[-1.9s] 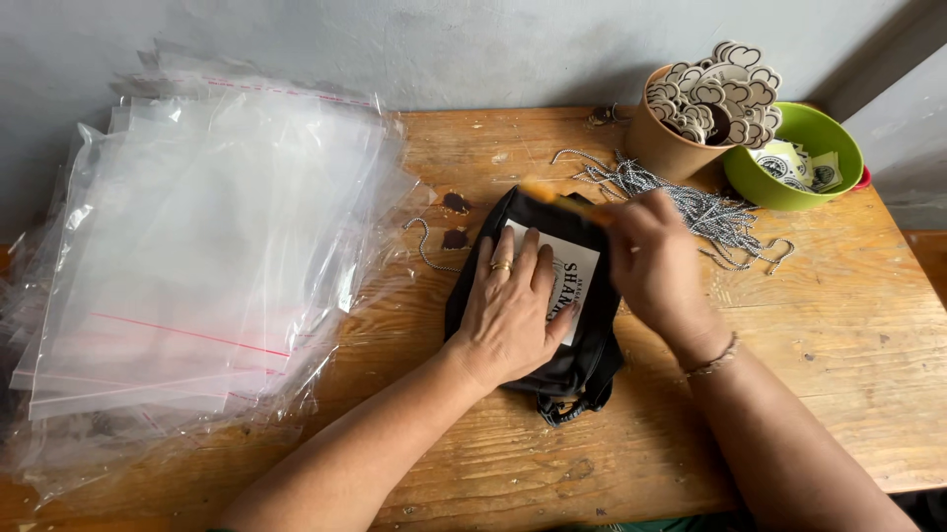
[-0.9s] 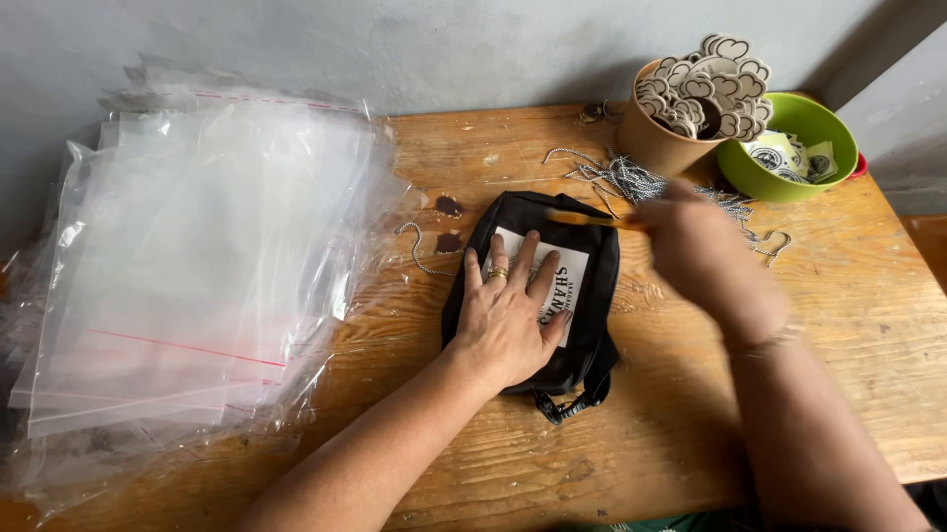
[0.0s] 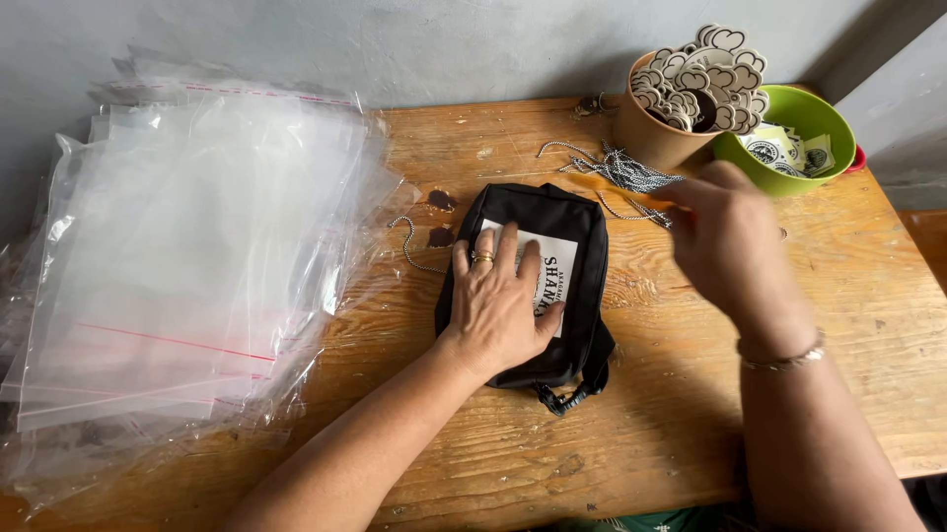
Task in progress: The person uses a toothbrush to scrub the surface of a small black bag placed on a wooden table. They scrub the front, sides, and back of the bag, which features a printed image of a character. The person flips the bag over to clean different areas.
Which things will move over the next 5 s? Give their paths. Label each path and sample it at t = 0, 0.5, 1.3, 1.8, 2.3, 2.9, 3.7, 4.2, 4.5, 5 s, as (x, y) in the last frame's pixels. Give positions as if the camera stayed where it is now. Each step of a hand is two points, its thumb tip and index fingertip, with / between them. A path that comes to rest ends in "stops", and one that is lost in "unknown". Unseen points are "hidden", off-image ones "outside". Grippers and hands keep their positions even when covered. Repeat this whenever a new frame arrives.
small black bag with printed character patch: (524, 287) (524, 273) (520, 270) (521, 271) (521, 273) (527, 269) stops
orange toothbrush: (633, 195) (625, 227) (633, 208) (623, 255) (602, 310) (634, 204) (632, 197) (589, 243) (601, 196) (651, 206)
left hand: (563, 306)/(533, 244) (534, 268)/(533, 226) (520, 271)/(528, 228) (521, 273)/(530, 228) (521, 275)/(528, 230) (511, 259)/(512, 224) (515, 253)/(509, 231) (527, 278)/(508, 233) (531, 280)/(517, 235) (531, 280)/(524, 234)
right hand: (675, 207)/(650, 192) (660, 229)/(640, 221) (656, 219)/(650, 201) (642, 259)/(623, 247) (632, 300)/(614, 295) (664, 215)/(658, 197) (665, 208)/(652, 196) (624, 249)/(605, 234) (632, 208)/(620, 194) (698, 216)/(670, 202)

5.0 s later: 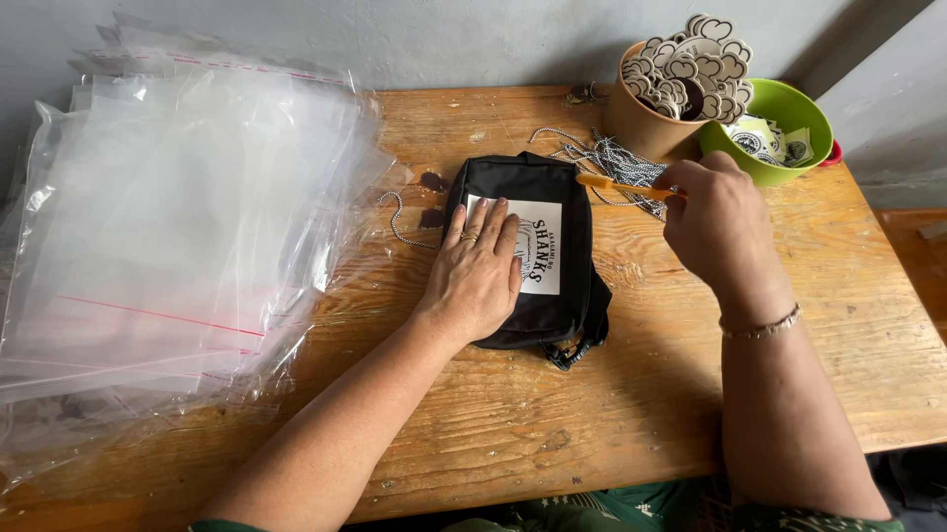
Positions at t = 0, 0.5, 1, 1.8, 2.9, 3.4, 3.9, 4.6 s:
orange toothbrush: (639, 191) (587, 180) (560, 186) (597, 239) (505, 300) (492, 305) (592, 300) (537, 303)
left hand: (521, 261)/(515, 215) (519, 264)/(514, 218) (519, 262)/(515, 221) (516, 231)/(494, 200) (514, 205)/(510, 197) (523, 208)/(505, 196) (527, 215)/(505, 197) (524, 220)/(506, 192)
right hand: (684, 200)/(658, 187) (620, 189)/(600, 180) (586, 200)/(568, 192) (623, 243)/(606, 234) (529, 299)/(518, 293) (513, 303)/(503, 300) (628, 298)/(602, 283) (559, 299)/(547, 297)

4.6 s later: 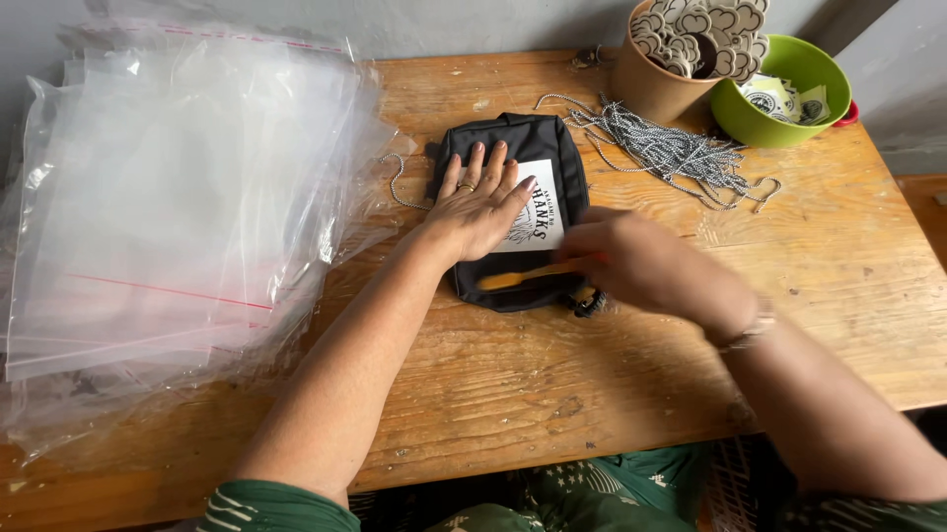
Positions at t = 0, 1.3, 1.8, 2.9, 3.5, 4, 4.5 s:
orange toothbrush: (547, 270) (697, 203) (658, 244) (616, 189) (584, 173) (614, 112) (569, 160)
left hand: (532, 186)/(512, 160) (526, 181)/(514, 163) (541, 195)/(513, 162) (566, 259)/(517, 166) stops
right hand: (570, 265)/(557, 264) (734, 206)/(715, 195) (683, 243)/(664, 241) (638, 197)/(625, 184) (611, 182)/(607, 170) (638, 135)/(640, 119) (586, 174)/(584, 163)

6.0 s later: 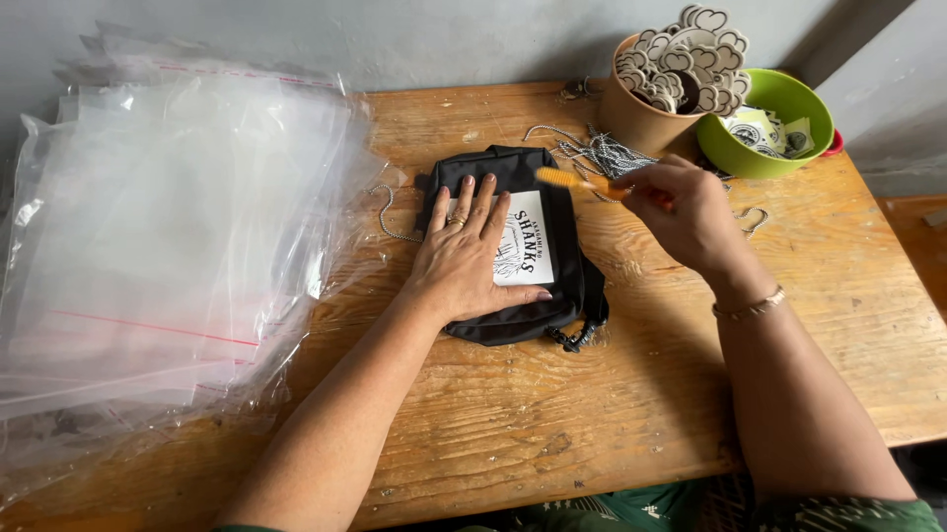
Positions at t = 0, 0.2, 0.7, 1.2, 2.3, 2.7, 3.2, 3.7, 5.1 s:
small black bag with printed character patch: (506, 245) (506, 245) (506, 246) (486, 271) (512, 285) (512, 284) (513, 284) (511, 282) (531, 277)
orange toothbrush: (601, 188) (585, 238) (602, 167) (614, 173) (637, 197) (601, 221) (583, 227) (589, 217) (536, 240)
left hand: (546, 298)/(504, 195) (549, 300)/(502, 181) (546, 303)/(497, 181) (544, 277)/(465, 233) (577, 295)/(507, 221) (579, 296)/(507, 215) (579, 297)/(506, 212) (576, 296)/(497, 196) (463, 201)/(470, 214)
right hand: (623, 205)/(617, 184) (605, 238)/(589, 224) (629, 186)/(621, 169) (640, 191)/(633, 173) (663, 202)/(657, 191) (627, 227)/(616, 216) (607, 232)/(593, 224) (620, 227)/(606, 221) (565, 253)/(551, 242)

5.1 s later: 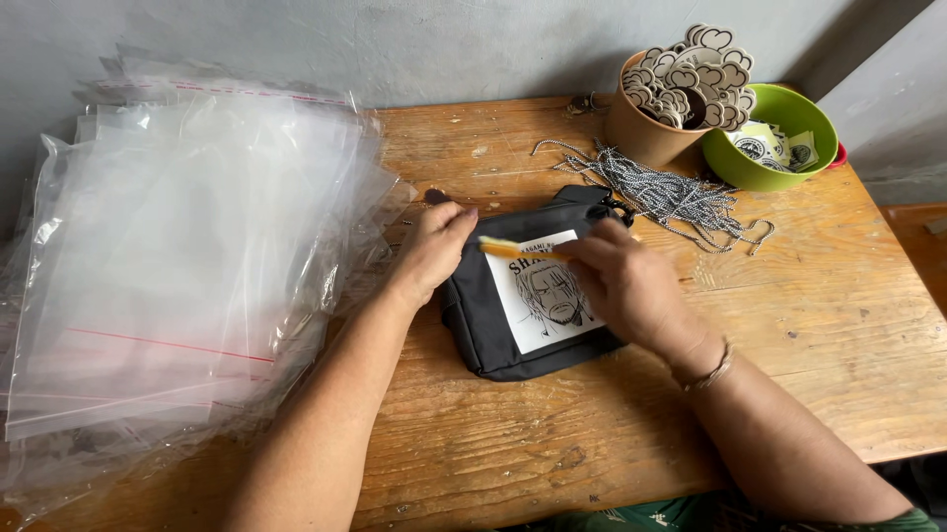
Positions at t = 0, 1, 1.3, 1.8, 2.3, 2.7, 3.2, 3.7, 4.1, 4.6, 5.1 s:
small black bag with printed character patch: (539, 290) (545, 290) (549, 288) (513, 241) (518, 240) (519, 245) (520, 251) (513, 253) (514, 252) (522, 253) (526, 257)
orange toothbrush: (545, 254) (604, 222) (577, 233) (685, 161) (571, 277) (571, 272) (637, 181) (550, 241) (560, 203) (524, 232) (607, 181)
left hand: (472, 216)/(478, 229) (482, 222)/(490, 220) (496, 218)/(502, 213) (568, 282)/(566, 305) (563, 314)/(481, 223) (555, 298)/(489, 229) (553, 316)/(496, 247) (553, 326)/(513, 232) (555, 327)/(505, 211) (562, 328)/(523, 218) (564, 332)/(529, 244)
right hand: (574, 267)/(560, 256) (624, 237)/(616, 229) (602, 249)/(591, 237) (702, 180)/(697, 161) (588, 282)/(578, 271) (583, 276)/(576, 264) (654, 193)/(655, 179) (576, 246)/(562, 245) (581, 215)/(567, 209) (548, 244)/(535, 239) (626, 197)/(620, 186)

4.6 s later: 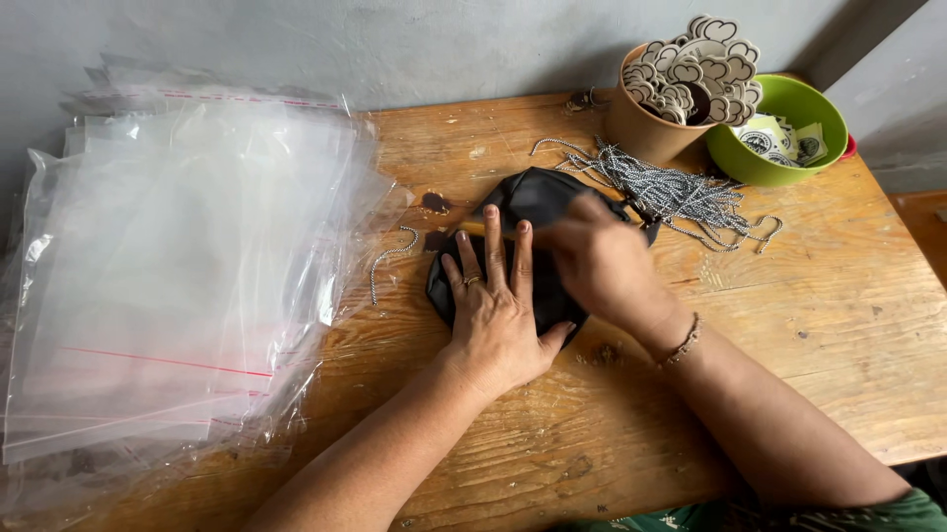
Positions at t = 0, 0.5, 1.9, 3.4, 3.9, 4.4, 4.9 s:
small black bag with printed character patch: (522, 257) (527, 261) (510, 283) (547, 277) (547, 278) (552, 276) (564, 287)
orange toothbrush: (524, 235) (609, 180) (558, 230) (587, 189) (518, 237) (620, 217) (627, 223)
left hand: (565, 332)/(523, 222) (567, 337)/(530, 247) (562, 296)/(502, 235) (578, 316)/(555, 269) (580, 312)/(558, 273) (547, 286)/(536, 262) (445, 260)/(443, 253)
right hand: (549, 247)/(536, 242) (629, 196)/(622, 185) (574, 239)/(571, 227) (609, 195)/(603, 186) (544, 246)/(530, 239) (597, 249)/(638, 201) (648, 249)/(661, 236)

